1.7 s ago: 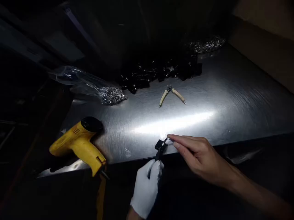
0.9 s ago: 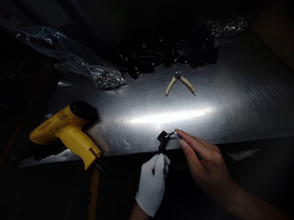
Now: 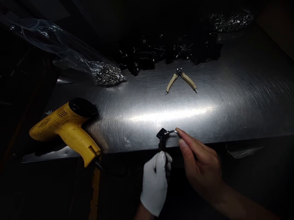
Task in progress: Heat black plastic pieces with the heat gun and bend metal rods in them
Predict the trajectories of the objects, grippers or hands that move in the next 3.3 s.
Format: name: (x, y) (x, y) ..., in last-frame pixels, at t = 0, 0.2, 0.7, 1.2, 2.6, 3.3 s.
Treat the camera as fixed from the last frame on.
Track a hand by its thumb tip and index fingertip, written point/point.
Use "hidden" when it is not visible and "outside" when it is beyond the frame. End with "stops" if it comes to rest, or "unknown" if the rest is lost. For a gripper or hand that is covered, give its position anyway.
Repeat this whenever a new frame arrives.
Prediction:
small black plastic piece: (162, 134) (162, 133) (165, 134) (168, 135) stops
L-shaped metal rod tool: (177, 133) (178, 133) (183, 132) (187, 129) (181, 122) (188, 130)
left hand: (162, 151)/(171, 165) (163, 151)/(175, 163) (164, 152)/(170, 163) (164, 154)/(164, 166) (164, 152)/(158, 168) (167, 155)/(160, 164)
right hand: (183, 146)/(177, 129) (183, 147)/(179, 130) (187, 141)/(180, 128) (191, 134)/(181, 124) (186, 121)/(174, 123) (195, 141)/(186, 127)

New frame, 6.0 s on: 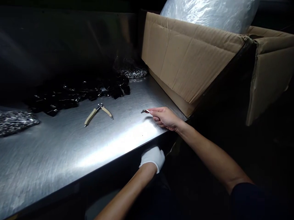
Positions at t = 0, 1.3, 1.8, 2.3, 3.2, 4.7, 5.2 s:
red and black pliers: hidden (54, 143) (35, 146) (50, 142) (42, 155) (56, 141) (61, 150)
L-shaped metal rod tool: (148, 112) (92, 135) (78, 149) (88, 133) (112, 129) (111, 131) (124, 120)
small metal insert: (142, 112) (69, 134) (68, 135) (66, 136) (71, 140) (77, 136) (83, 136)
left hand: (163, 149)/(159, 150) (59, 146)/(49, 147) (50, 164)/(42, 149) (45, 157)/(46, 151) (45, 157)/(28, 180) (58, 144)/(36, 161) (59, 155)/(53, 169)
right hand: (149, 112)/(144, 111) (83, 134)/(84, 135) (63, 138)/(68, 140) (78, 134)/(79, 139) (108, 130)/(107, 130) (109, 131)/(107, 130) (122, 120)/(121, 120)

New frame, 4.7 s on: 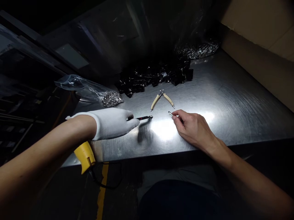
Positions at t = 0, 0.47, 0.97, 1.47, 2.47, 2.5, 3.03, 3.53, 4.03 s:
red and black pliers: (141, 119) (143, 126) (136, 141) (122, 147) (131, 161) stops
L-shaped metal rod tool: (174, 117) (187, 107) (198, 107) stops
beige-handled cutters: (162, 95) (162, 95) (162, 95) (160, 108) (155, 139) (155, 140) (163, 124) (151, 136) (153, 142)
small metal insert: (151, 117) (154, 117) (153, 124) (128, 129) (141, 145) (141, 145) (137, 146) (137, 145) (139, 145)
left hand: (143, 122)/(130, 129) (141, 129)/(138, 138) (133, 143)/(140, 150) (122, 150)/(135, 152) (134, 160)/(144, 165) stops
right hand: (176, 118)/(173, 116) (188, 108)/(186, 107) (154, 120)/(151, 110) unknown

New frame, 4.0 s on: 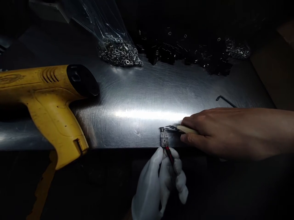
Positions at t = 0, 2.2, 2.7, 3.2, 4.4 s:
beige-handled cutters: (181, 128) (179, 129) (178, 130) hidden (171, 127)
left hand: (162, 147)/(178, 156) (164, 149)/(180, 159) (165, 147)/(182, 165) (163, 147)/(181, 160) (159, 148)/(174, 157)
right hand: (182, 136)/(200, 146) (189, 147)/(203, 153) (181, 150)/(194, 154) unknown

